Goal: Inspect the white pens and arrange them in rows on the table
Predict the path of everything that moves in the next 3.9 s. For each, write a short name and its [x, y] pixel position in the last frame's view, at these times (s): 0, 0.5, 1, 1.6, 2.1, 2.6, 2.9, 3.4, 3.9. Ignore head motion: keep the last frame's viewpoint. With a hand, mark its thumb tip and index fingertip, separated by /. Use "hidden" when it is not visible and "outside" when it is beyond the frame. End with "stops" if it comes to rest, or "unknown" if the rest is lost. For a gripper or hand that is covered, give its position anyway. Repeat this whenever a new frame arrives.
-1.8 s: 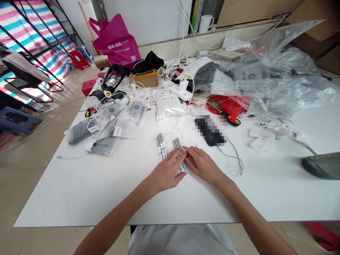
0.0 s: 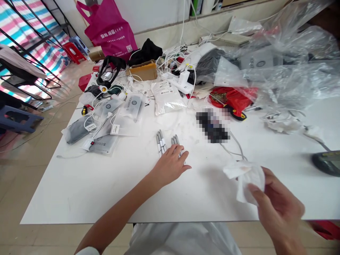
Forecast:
stained white tissue: [246, 179] [209, 190] [200, 184] [192, 176] [192, 175] [192, 175] [192, 174] [187, 192] [162, 193]
left hand: [192, 168]/[189, 156] [191, 169]/[189, 157] [184, 172]/[187, 152] [175, 168]/[184, 150] [175, 167]/[184, 150] [175, 167]/[183, 150] [180, 168]/[184, 149] [171, 182]/[174, 185] [141, 182]/[139, 189]
right hand: [248, 183]/[250, 185] [216, 191]/[222, 199] [203, 181]/[203, 185] [192, 174]/[192, 176] [193, 172]/[194, 177] [192, 172]/[193, 176] [193, 172]/[195, 176] [192, 192]/[190, 194] [179, 189]/[184, 193]

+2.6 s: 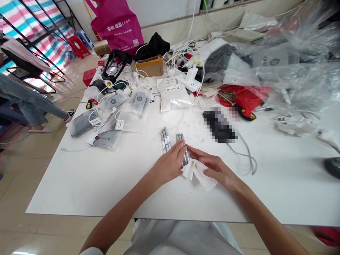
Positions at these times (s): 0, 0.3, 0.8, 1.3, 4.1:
stained white tissue: [200, 174] [199, 173] [197, 192] [171, 190] [174, 212]
left hand: [180, 165]/[188, 148] [184, 166]/[189, 147] [177, 180]/[179, 182] [146, 178]/[143, 185] [134, 202]/[128, 203]
right hand: [199, 170]/[199, 174] [200, 170]/[201, 175] [199, 190]/[196, 193] [185, 187]/[189, 192] [193, 211]/[182, 212]

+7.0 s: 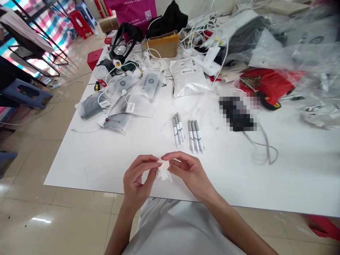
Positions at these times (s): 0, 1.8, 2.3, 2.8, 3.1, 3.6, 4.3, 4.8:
stained white tissue: [164, 169] [330, 128] outside outside [330, 122] stops
white pen with grey grip: [175, 132] [175, 132] [175, 132] [175, 132] [175, 132] [173, 124] [192, 122] [191, 129]
left hand: [155, 169]/[162, 165] [228, 153]/[232, 151] outside [334, 134]/[312, 142] [177, 124]/[172, 122] [173, 132]/[170, 124] [193, 125]/[192, 123] [187, 123]/[191, 120]
right hand: [167, 165]/[166, 161] [325, 127]/[325, 121] [327, 128]/[331, 134] unknown

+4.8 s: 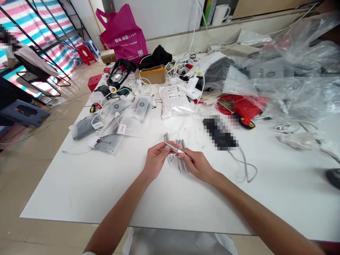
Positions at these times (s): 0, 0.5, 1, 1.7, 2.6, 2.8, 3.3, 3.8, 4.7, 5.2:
white pen with grey grip: [176, 150] [177, 150] [177, 147] [169, 148] [166, 147] [168, 148] [171, 148] [176, 151] [177, 154] [174, 153]
left hand: [170, 146]/[175, 143] [169, 146]/[174, 142] [170, 146]/[173, 142] [154, 137]/[157, 139] [154, 137]/[157, 138] [155, 137]/[158, 138] [156, 138]/[160, 140] [168, 146]/[170, 140] [166, 144]/[173, 142] [167, 143]/[169, 141]
right hand: [181, 154]/[178, 158] [181, 153]/[179, 161] [181, 152]/[180, 160] [205, 131]/[226, 124] [206, 128]/[222, 121] [206, 127]/[222, 122] [198, 128]/[212, 118] [179, 152]/[179, 164] [179, 152]/[181, 167] [178, 155]/[177, 165]

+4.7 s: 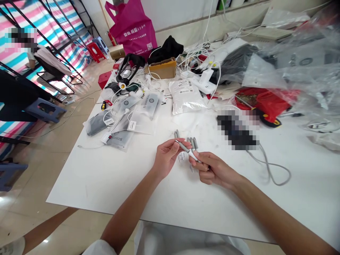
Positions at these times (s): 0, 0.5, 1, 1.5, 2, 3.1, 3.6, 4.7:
white pen with grey grip: [190, 152] [187, 151] [187, 151] [189, 147] [190, 148] [189, 145] [187, 144] [208, 138]
left hand: [179, 142]/[185, 140] [179, 141]/[181, 139] [180, 142]/[181, 145] [185, 144]/[183, 138] [185, 143]/[185, 142] [182, 141]/[180, 144] [180, 140]/[179, 141] [184, 171]/[183, 165]
right hand: [193, 150]/[194, 166] [191, 153]/[189, 163] [189, 156]/[189, 163] [192, 153]/[188, 153] [192, 153]/[191, 151] [195, 150]/[195, 147] [197, 149]/[191, 145] [210, 142]/[206, 142]

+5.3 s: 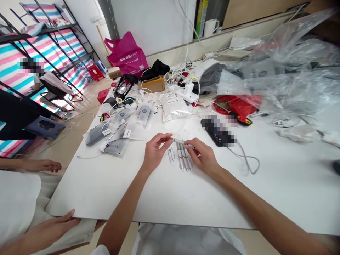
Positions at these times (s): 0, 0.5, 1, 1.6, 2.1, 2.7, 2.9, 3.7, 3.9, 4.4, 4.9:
white pen with grey grip: [184, 143] [180, 144] [180, 145] [180, 147] [181, 149] [180, 148] [181, 148] [180, 146] [180, 145] [179, 148] [180, 149]
left hand: [172, 141]/[172, 139] [171, 145]/[174, 142] [172, 145]/[173, 142] [174, 147]/[174, 145] [174, 149]/[174, 144] [175, 149]/[175, 144] [175, 148]/[175, 145] [171, 145]/[171, 142] stops
right hand: [187, 147]/[184, 146] [186, 148]/[182, 145] [185, 148]/[182, 145] [183, 150]/[183, 148] [183, 152]/[183, 148] [184, 151]/[182, 149] [182, 152]/[183, 149] [186, 150]/[182, 149] [186, 150]/[182, 149] [183, 151]/[182, 152] [182, 152]/[182, 151]

